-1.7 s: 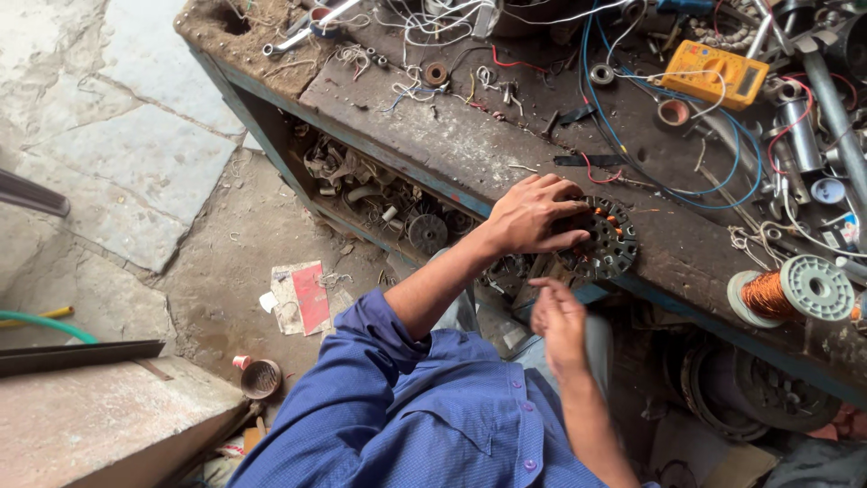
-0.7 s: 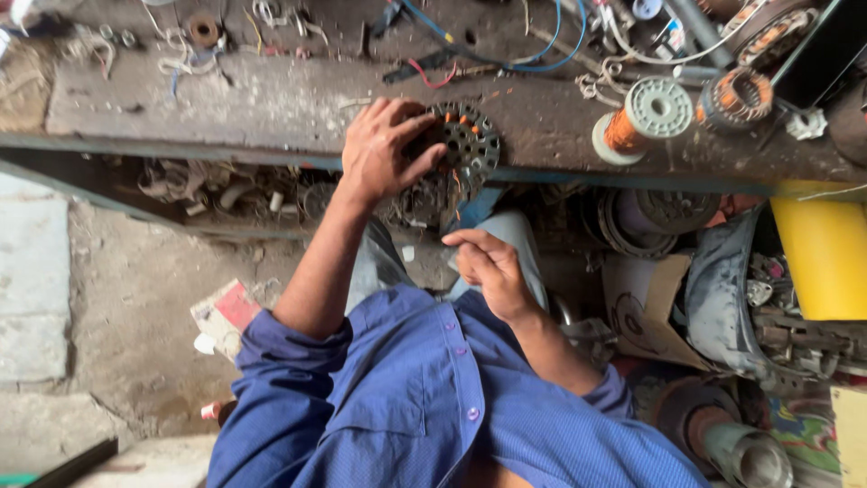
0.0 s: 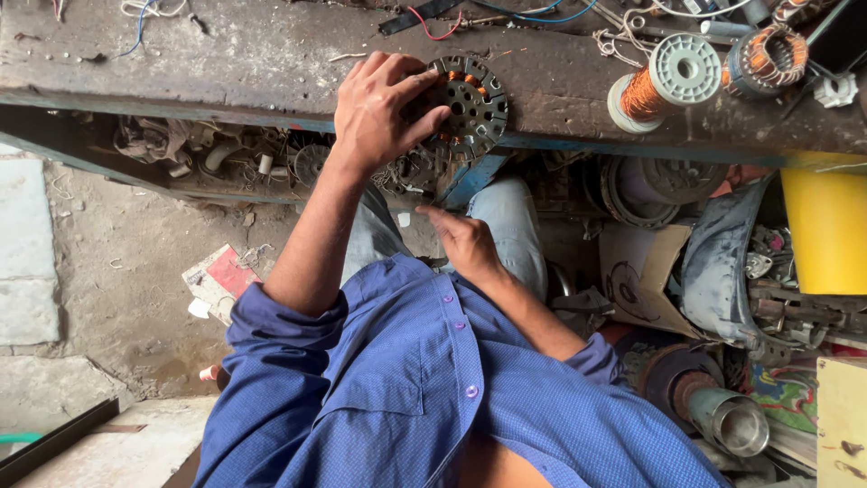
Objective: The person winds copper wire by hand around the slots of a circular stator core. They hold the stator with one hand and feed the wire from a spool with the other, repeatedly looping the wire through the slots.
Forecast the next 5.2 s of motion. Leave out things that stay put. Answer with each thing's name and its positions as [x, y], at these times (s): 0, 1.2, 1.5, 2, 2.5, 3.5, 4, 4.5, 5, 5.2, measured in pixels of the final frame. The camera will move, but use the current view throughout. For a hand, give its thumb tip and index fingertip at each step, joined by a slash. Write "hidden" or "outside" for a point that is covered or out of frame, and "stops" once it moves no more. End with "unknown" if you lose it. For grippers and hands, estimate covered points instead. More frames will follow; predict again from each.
strand of copper wire: [440, 183] [527, 165] [479, 173] [432, 193] [447, 159] [459, 164] [448, 169] [495, 181] [477, 182] [428, 198]
right hand: [432, 219]/[420, 206] [574, 195]/[557, 185] [515, 225]/[494, 223] [421, 261]/[414, 241] [450, 185]/[438, 169] [457, 210]/[437, 194] [464, 203]/[447, 197] [522, 219]/[494, 213] [492, 231]/[467, 220] [421, 256]/[407, 245]

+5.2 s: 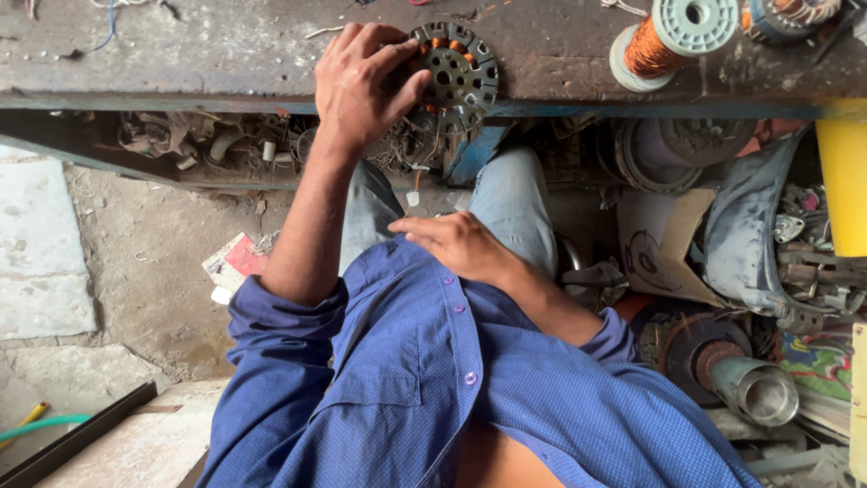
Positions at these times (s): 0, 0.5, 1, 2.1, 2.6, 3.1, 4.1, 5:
strand of copper wire: [419, 176] [431, 144] [461, 134] [442, 157] [477, 150] [416, 171] [477, 165] [430, 168]
right hand: [414, 238]/[400, 227] [442, 181]/[428, 158] [467, 156]/[461, 164] [448, 191]/[440, 187] [508, 197]/[492, 192] [419, 223]/[403, 213] [506, 243]/[492, 240] [436, 241]/[413, 237]

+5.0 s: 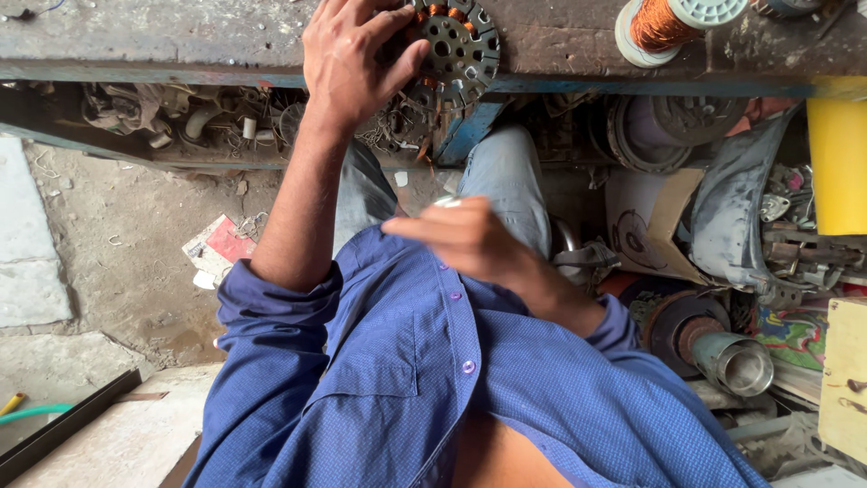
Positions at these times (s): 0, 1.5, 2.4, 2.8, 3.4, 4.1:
strand of copper wire: [424, 149] [466, 120] [436, 132] [443, 130] [499, 120] [436, 145]
right hand: [431, 225]/[407, 222] [490, 151]/[485, 150] [444, 173]/[436, 159] [460, 163]/[449, 155] [550, 152]/[537, 147] [447, 186]/[433, 180]

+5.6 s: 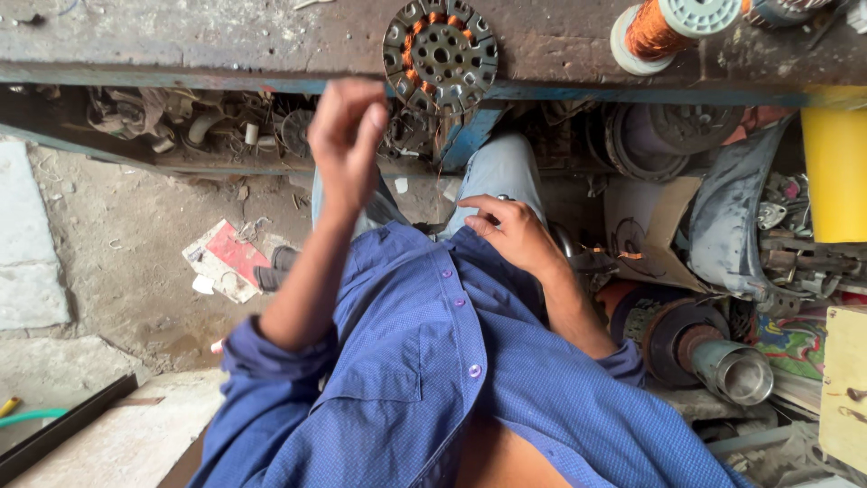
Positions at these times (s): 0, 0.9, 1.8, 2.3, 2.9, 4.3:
strand of copper wire: [404, 106] [385, 124] [448, 167] [415, 195] [423, 144] [410, 163]
left hand: [383, 104]/[382, 89] [357, 157]/[362, 168] [437, 209]/[437, 213] [374, 215]/[365, 226] [145, 269]/[156, 263] [364, 158]/[375, 181]
right hand: [467, 220]/[463, 203] [502, 192]/[503, 175] [510, 95]/[491, 104] [465, 157]/[458, 157] [475, 154]/[472, 140] [441, 228]/[433, 220]

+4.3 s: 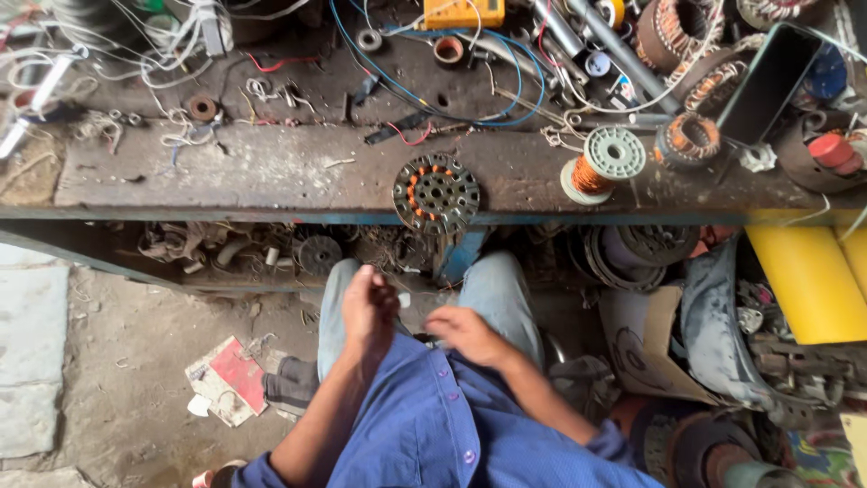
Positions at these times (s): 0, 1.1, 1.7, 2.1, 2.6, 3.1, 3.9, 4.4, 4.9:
strand of copper wire: [404, 268] [390, 296] [388, 275] [387, 261] [406, 287] [426, 241] hidden hidden [452, 224]
left hand: [364, 267]/[373, 285] [165, 302]/[187, 311] [266, 300]/[274, 303] [379, 278]/[389, 283] [303, 275]/[308, 278] [408, 245]/[410, 232] [344, 155]/[335, 172] [416, 217]/[395, 162] [430, 231]/[410, 176]
right hand: [434, 324]/[426, 317] [567, 300]/[562, 307] [529, 300]/[528, 291] [411, 324]/[405, 305] [518, 295]/[519, 295] [474, 309]/[476, 306] [496, 301]/[499, 298] [465, 305]/[473, 267] [470, 245]/[456, 254]

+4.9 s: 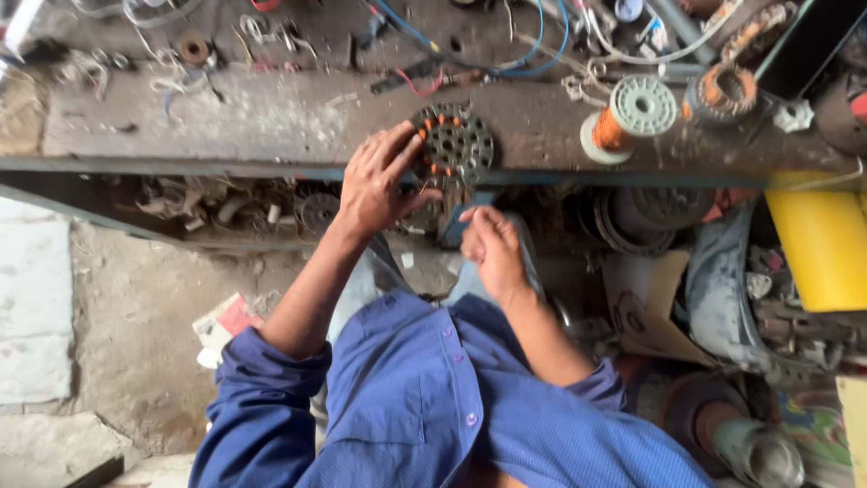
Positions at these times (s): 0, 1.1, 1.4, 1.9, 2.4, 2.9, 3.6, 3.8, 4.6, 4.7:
strand of copper wire: [461, 192] [435, 194] [446, 195] [443, 190] [440, 189] [466, 192] [476, 199] [433, 213] [502, 209] [499, 209]
right hand: [478, 215]/[463, 224] [459, 209]/[448, 195] [460, 196]/[452, 194] [466, 208]/[449, 205] [438, 220]/[425, 216] [489, 217]/[477, 212] [486, 233]/[467, 226] [431, 254]/[416, 248] [548, 253]/[531, 250] [544, 255]/[526, 252]

